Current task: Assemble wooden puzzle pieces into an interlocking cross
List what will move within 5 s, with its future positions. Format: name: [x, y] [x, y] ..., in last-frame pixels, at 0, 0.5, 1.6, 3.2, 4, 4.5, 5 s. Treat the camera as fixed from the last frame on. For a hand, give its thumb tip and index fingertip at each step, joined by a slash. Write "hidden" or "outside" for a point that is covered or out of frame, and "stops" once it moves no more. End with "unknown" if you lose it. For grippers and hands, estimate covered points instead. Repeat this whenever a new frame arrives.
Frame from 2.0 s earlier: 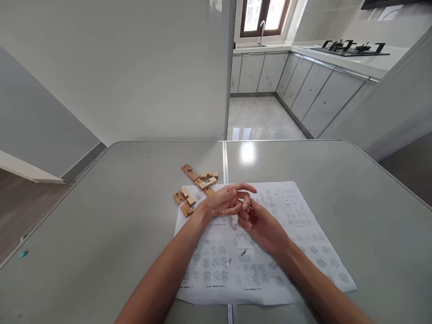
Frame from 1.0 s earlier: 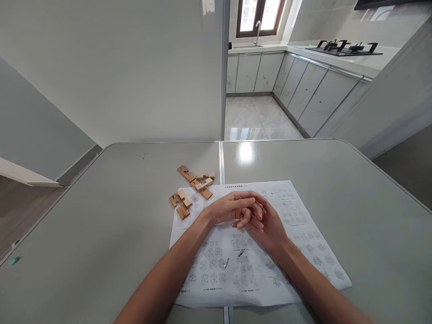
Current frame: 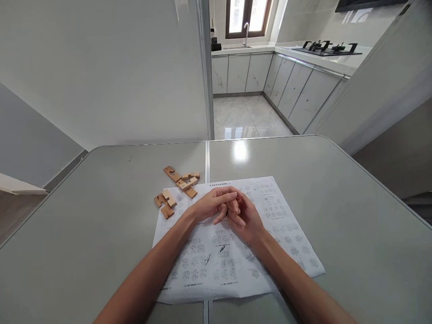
dark wooden plank with side notch: [163, 206] [163, 206] [163, 208] [216, 213] [217, 213] [218, 212] [235, 205]
dark wooden plank with side notch: [173, 175] [173, 175] [173, 175] [165, 178] [174, 183] [169, 182] [189, 192]
dark wooden plank with central slot: [188, 189] [188, 189] [188, 189] [188, 189] [186, 191] [174, 201] [211, 203]
small pale notched wooden block: [189, 183] [189, 183] [189, 183] [189, 183] [188, 186] [187, 208] [176, 200]
left hand: [237, 195]/[241, 202] [235, 197]/[239, 199] [168, 217]/[154, 196] [168, 180]/[160, 180] [182, 198]/[181, 191] [175, 201]/[165, 198] [205, 201]/[191, 206]
right hand: [236, 192]/[239, 207] [233, 191]/[238, 207] [224, 199]/[225, 207] [214, 211]/[210, 217] [214, 210]/[210, 216] [215, 208]/[212, 215] [223, 201]/[225, 204]

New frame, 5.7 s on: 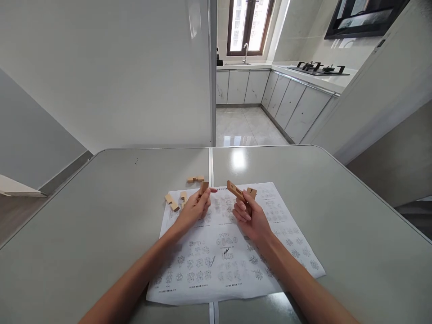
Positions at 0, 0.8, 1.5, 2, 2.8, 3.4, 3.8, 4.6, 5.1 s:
dark wooden plank with side notch: [249, 200] [238, 203] [239, 207] [240, 214] [231, 203] [223, 199] stops
dark wooden plank with side notch: [203, 191] [220, 198] [219, 199] [221, 245] [217, 238] [217, 232] [216, 230] [215, 228] [217, 232]
dark wooden plank with central slot: [238, 193] [229, 185] [226, 186] [232, 184] [236, 182] [228, 185] [228, 186] [209, 198] [210, 199]
left hand: [213, 189]/[216, 194] [219, 200]/[225, 205] [222, 205]/[224, 206] [232, 217]/[224, 231] [224, 207]/[220, 219] [218, 201]/[215, 215] stops
right hand: [242, 190]/[243, 201] [237, 191]/[231, 193] [240, 190]/[233, 185] [244, 189]/[235, 187] [249, 186]/[240, 183] [241, 191]/[236, 184] [237, 196]/[235, 186] [223, 212]/[215, 198] [226, 210]/[219, 199]

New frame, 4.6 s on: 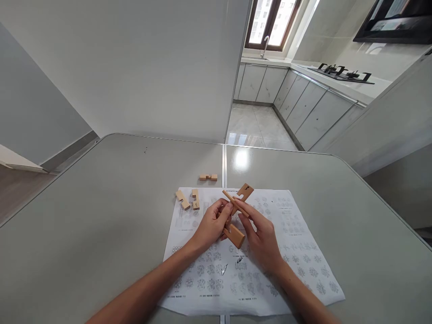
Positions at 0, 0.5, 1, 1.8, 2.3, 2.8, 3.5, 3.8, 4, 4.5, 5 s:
dark wooden plank with side notch: [240, 199] [239, 199] [240, 201] [239, 200] [238, 201] [238, 202] [238, 200] [237, 201] [237, 201] [229, 193] [226, 192]
dark wooden plank with side notch: [232, 233] [234, 238] [234, 240] [234, 239] [235, 238] [234, 239] [234, 236] [234, 236] [234, 236] [233, 228] [239, 212]
dark wooden plank with central slot: [235, 202] [235, 203] [238, 202] [235, 203] [234, 203] [235, 203] [234, 202] [234, 202] [235, 203] [228, 196] [224, 195]
left hand: [235, 203]/[231, 214] [234, 205]/[231, 215] [236, 206]/[230, 217] [235, 205]/[231, 217] [235, 205]/[231, 217] [235, 204]/[230, 217] [234, 203]/[229, 215] [233, 203]/[229, 215] [234, 203]/[229, 214] [228, 198]/[225, 210] [222, 196]/[223, 206]
right hand: [241, 216]/[234, 201] [245, 215]/[238, 202] [247, 213]/[241, 202] [246, 214]/[239, 203] [246, 215]/[238, 203] [247, 213]/[240, 202] [244, 215]/[237, 202] [244, 214]/[237, 202] [242, 214]/[237, 201] [232, 229]/[231, 226] [251, 210]/[246, 211]

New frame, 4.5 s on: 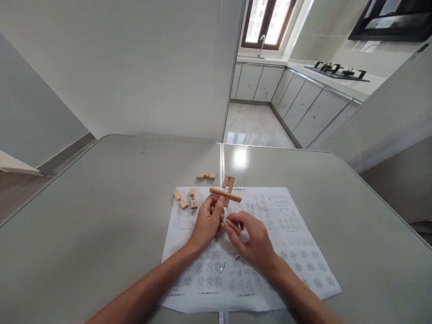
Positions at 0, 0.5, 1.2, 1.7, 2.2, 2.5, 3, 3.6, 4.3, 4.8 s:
dark wooden plank with side notch: [227, 192] [224, 191] [245, 224] [253, 230] [256, 239] [257, 239] [254, 239] [252, 236] stops
dark wooden plank with side notch: [231, 226] [237, 210] [261, 197] [251, 210] [251, 219] [251, 220] [250, 220] [249, 215] [245, 220] [240, 219]
dark wooden plank with central slot: [225, 194] [222, 193] [240, 214] [241, 226] [245, 233] [244, 233] [241, 234] [241, 228] [239, 228] [237, 225]
left hand: [225, 197]/[223, 208] [220, 194]/[221, 205] [237, 206]/[234, 216] [242, 215]/[239, 225] [246, 222]/[243, 231] [246, 222]/[243, 230] [244, 219]/[240, 219] [243, 217]/[241, 213] [244, 216]/[240, 219] [240, 212]/[239, 215]
right hand: [230, 227]/[229, 225] [248, 208]/[243, 209] [265, 194]/[262, 206] [256, 199]/[250, 205] [251, 201]/[251, 213] [249, 202]/[251, 213] [246, 204]/[246, 215] [245, 202]/[246, 214] [246, 202]/[249, 217] [245, 203]/[243, 214]

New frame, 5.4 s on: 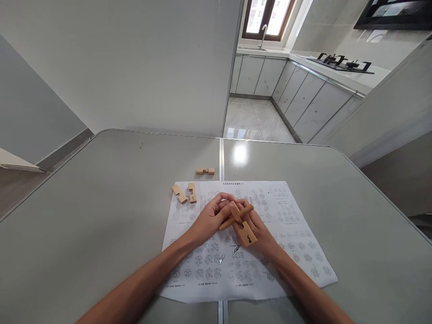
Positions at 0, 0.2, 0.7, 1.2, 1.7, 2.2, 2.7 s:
dark wooden plank with side notch: [244, 230] [242, 231] [233, 222] [262, 183] [289, 182] [288, 180] hidden
dark wooden plank with side notch: [236, 215] [234, 217] [225, 211] [264, 179] [287, 185] [287, 186] hidden
dark wooden plank with central slot: [236, 217] [235, 218] [229, 213] [263, 184] [289, 184] [288, 183] hidden
left hand: [235, 202]/[237, 204] [234, 202]/[236, 205] [228, 194]/[229, 199] [221, 190]/[226, 191] [226, 194]/[227, 195] stops
right hand: [239, 205]/[232, 213] [237, 208]/[234, 218] [235, 211]/[233, 223] [258, 192]/[259, 192] [282, 184]/[288, 182] [286, 183]/[291, 182] unknown

